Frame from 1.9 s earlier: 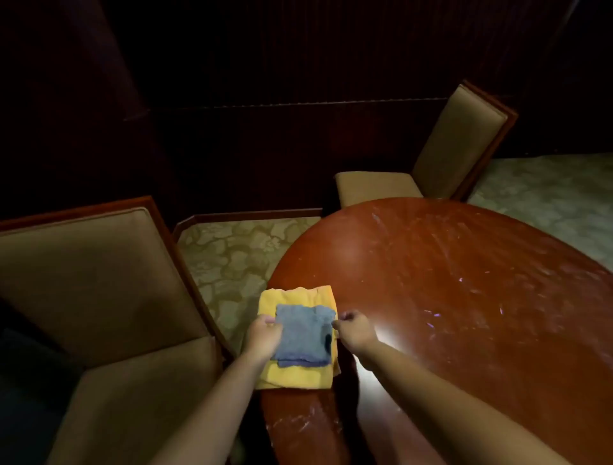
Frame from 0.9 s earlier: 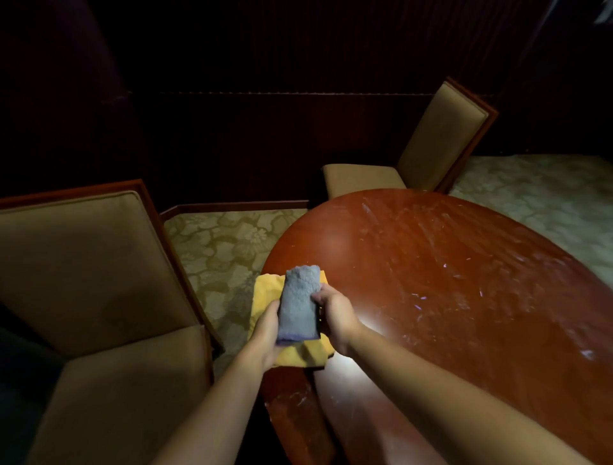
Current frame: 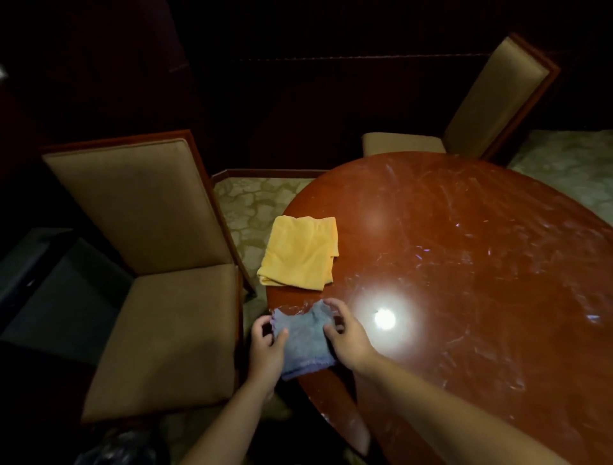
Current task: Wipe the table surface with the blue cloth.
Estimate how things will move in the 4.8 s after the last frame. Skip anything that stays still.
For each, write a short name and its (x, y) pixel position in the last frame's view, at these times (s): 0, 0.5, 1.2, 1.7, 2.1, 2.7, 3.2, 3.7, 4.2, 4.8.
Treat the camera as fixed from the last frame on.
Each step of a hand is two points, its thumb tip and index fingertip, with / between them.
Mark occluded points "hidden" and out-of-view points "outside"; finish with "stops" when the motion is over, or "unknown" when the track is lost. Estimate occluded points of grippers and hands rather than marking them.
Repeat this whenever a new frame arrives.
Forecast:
blue cloth: (306, 340) (290, 315) (293, 315) (303, 336) (305, 326) (312, 333) (313, 335) (308, 313) (315, 360) (329, 395)
left hand: (285, 330)/(276, 317) (276, 321)/(276, 304) (289, 315)/(280, 291) (300, 352)/(291, 340) (301, 337)/(294, 324) (308, 333)/(300, 309) (309, 341)/(301, 318) (306, 319)/(301, 293) (313, 368)/(303, 335) (329, 418)/(311, 388)
right hand: (324, 324)/(320, 301) (309, 309)/(300, 286) (300, 311)/(303, 311) (314, 333)/(318, 328) (315, 330)/(319, 324) (321, 334)/(328, 338) (322, 338)/(330, 343) (316, 319)/(316, 292) (329, 371)/(320, 333) (343, 398)/(341, 382)

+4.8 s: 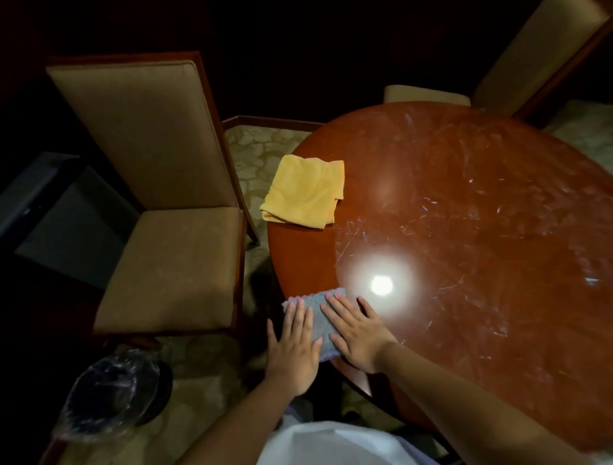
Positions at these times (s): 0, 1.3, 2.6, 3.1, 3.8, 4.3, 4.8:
blue cloth: (319, 323) (306, 273) (350, 274) (359, 238) (361, 252) (358, 281) (363, 246)
left hand: (316, 341)/(303, 316) (305, 284)/(296, 256) (346, 278)/(343, 249) (358, 241)/(353, 217) (356, 258)/(354, 232) (353, 288)/(351, 258) (359, 252)/(362, 226)
right hand: (331, 325)/(332, 315) (315, 280)/(312, 254) (360, 277)/(362, 272) (369, 238)/(371, 236) (371, 258)/(372, 236) (367, 289)/(366, 265) (369, 248)/(372, 231)

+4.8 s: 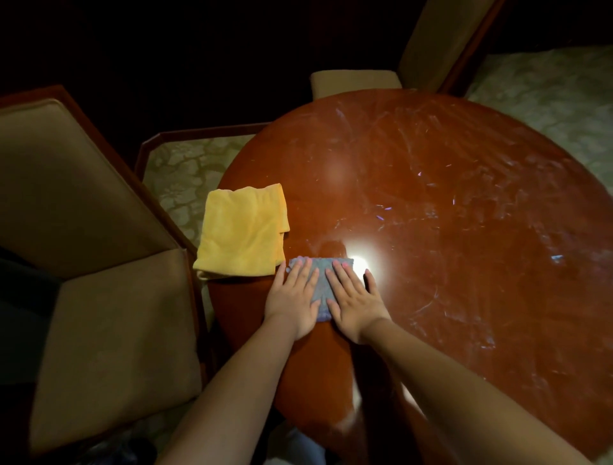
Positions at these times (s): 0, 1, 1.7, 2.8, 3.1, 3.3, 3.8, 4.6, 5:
blue cloth: (323, 287) (326, 284) (348, 392) (340, 408) (342, 393) (346, 412) (368, 433) (404, 445) (404, 450)
left hand: (321, 294)/(317, 260) (323, 292)/(317, 258) (343, 399)/(333, 356) (333, 418)/(338, 369) (332, 404)/(335, 358) (336, 418)/(342, 371) (359, 451)/(364, 398) (394, 464)/(401, 411) (395, 464)/(401, 411)
right hand: (330, 296)/(329, 265) (335, 293)/(332, 261) (364, 417)/(351, 356) (339, 457)/(354, 375) (340, 428)/(349, 365) outside/(354, 384) outside/(391, 410) outside/(422, 424) outside/(423, 419)

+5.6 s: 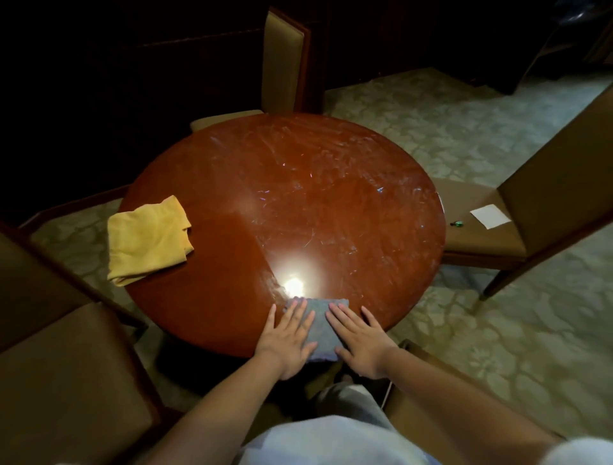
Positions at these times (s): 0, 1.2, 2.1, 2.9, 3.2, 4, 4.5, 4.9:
blue cloth: (321, 328) (286, 294) (262, 237) (263, 224) (279, 254) (314, 314) (323, 271) (322, 239)
left hand: (315, 338)/(311, 306) (288, 305)/(274, 277) (264, 244)/(250, 224) (265, 230)/(251, 213) (281, 264)/(267, 241) (311, 329)/(305, 294) (323, 286)/(315, 256) (323, 249)/(314, 225)
right hand: (336, 348)/(326, 306) (296, 307)/(289, 274) (271, 244)/(266, 221) (270, 232)/(267, 210) (289, 263)/(283, 237) (329, 330)/(321, 291) (330, 280)/(326, 254) (328, 249)/(324, 224)

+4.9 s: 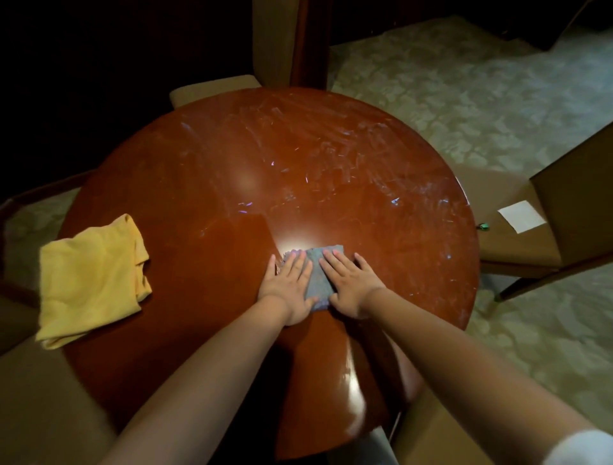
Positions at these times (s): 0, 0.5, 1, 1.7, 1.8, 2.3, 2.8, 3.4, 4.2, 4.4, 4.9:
blue cloth: (319, 276) (331, 273) (350, 352) (349, 397) (358, 396) (327, 405) (361, 395) (357, 394) (412, 313) (430, 285) (441, 260)
left hand: (319, 292)/(309, 256) (330, 289)/(318, 255) (344, 370)/(339, 322) (344, 422)/(338, 365) (352, 419)/(346, 363) (322, 433)/(318, 374) (356, 421)/(349, 364) (343, 404)/(353, 362) (398, 323)/(410, 292) (414, 298)/(426, 269) (431, 274)/(437, 247)
right hand: (326, 291)/(321, 254) (336, 291)/(334, 252) (367, 376)/(356, 326) (366, 431)/(364, 388) (372, 421)/(372, 377) (341, 436)/(357, 405) (386, 425)/(381, 372) (376, 395)/(385, 346) (422, 310)/(432, 294) (445, 284)/(448, 258) (454, 256)/(454, 233)

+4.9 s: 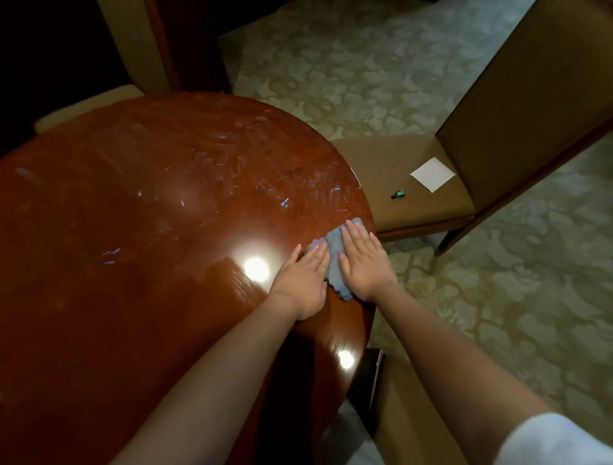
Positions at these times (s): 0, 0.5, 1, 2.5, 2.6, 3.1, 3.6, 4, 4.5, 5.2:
blue cloth: (335, 257) (307, 354) (257, 437) (258, 239) (264, 250) (301, 297) (295, 254) (273, 210) (288, 238) (338, 258)
left hand: (327, 276)/(329, 243) (286, 379)/(300, 338) (234, 457)/(255, 405) (255, 256)/(250, 227) (256, 269)/(254, 239) (285, 318)/(291, 280) (283, 273)/(285, 241) (266, 232)/(262, 204) (273, 262)/(278, 228) (316, 279)/(330, 244)
right hand: (342, 253)/(346, 223) (313, 349)/(331, 337) (256, 456)/(279, 374) (261, 237)/(255, 209) (268, 248)/(263, 218) (306, 301)/(313, 258) (299, 254)/(301, 220) (272, 208)/(277, 181) (293, 237)/(295, 206) (347, 260)/(353, 225)

